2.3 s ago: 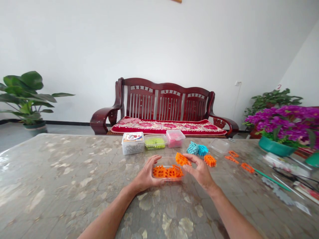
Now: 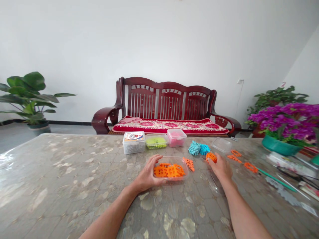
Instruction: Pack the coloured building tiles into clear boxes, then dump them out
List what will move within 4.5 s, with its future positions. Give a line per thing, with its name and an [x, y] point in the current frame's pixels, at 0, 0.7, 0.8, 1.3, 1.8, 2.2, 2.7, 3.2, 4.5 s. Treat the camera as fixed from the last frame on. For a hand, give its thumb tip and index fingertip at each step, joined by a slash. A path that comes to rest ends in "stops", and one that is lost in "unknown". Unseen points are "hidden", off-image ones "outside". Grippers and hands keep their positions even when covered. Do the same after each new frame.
stack of orange tiles: [211, 157] [208, 151] [205, 150] [174, 160] [169, 161] [180, 163] [176, 167] [172, 169] [173, 167]
right hand: [210, 158]/[214, 154] [207, 154]/[210, 149] [204, 153]/[207, 147] [178, 167]/[177, 154] [173, 168]/[172, 155] [184, 168]/[181, 155] [182, 171]/[176, 164] [180, 172]/[172, 173] [187, 166]/[183, 156]

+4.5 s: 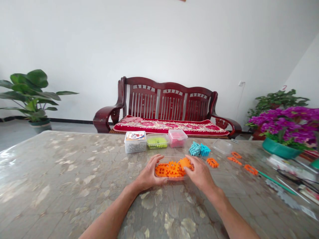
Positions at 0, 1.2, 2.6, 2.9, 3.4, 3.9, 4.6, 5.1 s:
small stack of orange tiles: [212, 163] [212, 163] [212, 163] [212, 163] [212, 162] [212, 162] [182, 164] [165, 167]
right hand: [187, 166]/[184, 156] [187, 160]/[184, 159] [180, 167]/[173, 164] [187, 159]/[182, 158] [211, 162]/[218, 157] [211, 162]/[215, 161] [184, 170]/[182, 158] [167, 172]/[164, 159]

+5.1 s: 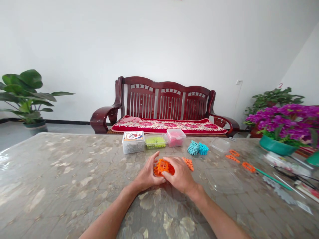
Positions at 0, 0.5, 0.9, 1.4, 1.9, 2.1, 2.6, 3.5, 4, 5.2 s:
orange building tile: [187, 161] [187, 161] [187, 161] [187, 161] [188, 162] [188, 162] [186, 154] [167, 160] [161, 169] [161, 169]
orange building tile: [190, 167] hidden hidden hidden hidden hidden hidden hidden hidden [186, 160]
right hand: [166, 172]/[162, 159] [174, 170]/[169, 162] [167, 174]/[163, 170] [190, 162]/[189, 157] [192, 166]/[188, 161] [189, 165]/[187, 162] [188, 157]/[186, 152] [174, 161]/[168, 158] [178, 160]/[175, 156] [189, 163]/[188, 162]

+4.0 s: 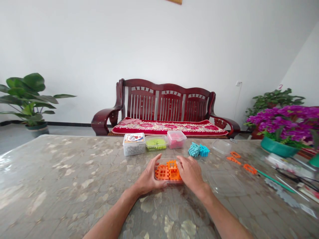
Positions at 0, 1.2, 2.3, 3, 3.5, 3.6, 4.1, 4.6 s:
clear box of orange tiles: [168, 173] [170, 172] [167, 173] [165, 173] [166, 173] [164, 173] [163, 173] [161, 173]
orange building tile: hidden [187, 162] [163, 169] [163, 170] [163, 170] [162, 170] stops
right hand: [179, 161]/[176, 158] [190, 165]/[188, 164] [172, 165]/[166, 163] [170, 161]/[163, 158] [173, 161]/[166, 157] [166, 166]/[160, 162] [166, 165]/[160, 163] [162, 168]/[159, 168]

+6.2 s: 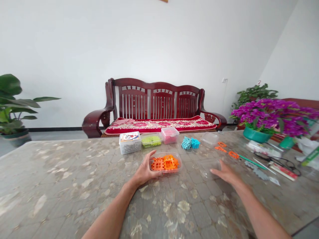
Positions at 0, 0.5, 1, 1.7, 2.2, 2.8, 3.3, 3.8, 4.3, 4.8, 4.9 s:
clear box of orange tiles: [165, 164] [166, 170] [166, 174] [166, 175] [165, 176] [166, 177] [165, 176] [165, 177] [167, 173] stops
clear plastic lid: [212, 170] [210, 175] [206, 182] [198, 172] [170, 174] [168, 173] [167, 171] [167, 172] [169, 170] stops
left hand: [163, 172]/[156, 152] [160, 179]/[157, 153] [158, 183]/[157, 156] [159, 182]/[156, 153] [154, 160]/[153, 149] [163, 166]/[164, 156] [161, 165]/[162, 157] [161, 166]/[162, 159] [156, 161]/[158, 155] [173, 190]/[173, 165] [173, 189]/[172, 165]

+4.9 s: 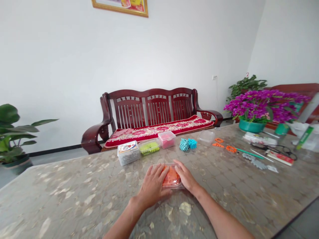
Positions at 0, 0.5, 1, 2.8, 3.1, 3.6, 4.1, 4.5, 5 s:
clear box of orange tiles: [168, 177] [167, 167] [164, 169] [149, 139] stops
clear plastic lid: [168, 174] [167, 164] [164, 165] [149, 136] stops
empty clear box: [206, 138] [206, 138] [206, 138] [206, 138] [206, 138] [206, 138] [206, 138] [209, 138] [203, 155]
left hand: [174, 192]/[171, 168] [167, 171]/[162, 154] [155, 165]/[155, 168] [141, 137]/[138, 135] [142, 137]/[142, 136] [165, 174]/[164, 168] [168, 173]/[167, 169] stops
right hand: [176, 165]/[172, 160] [186, 160]/[180, 156] [180, 161]/[177, 158] [177, 168]/[173, 165] [178, 166]/[174, 164] [199, 158]/[197, 152] [210, 146]/[210, 140] [210, 144]/[210, 144] [202, 167]/[201, 165]

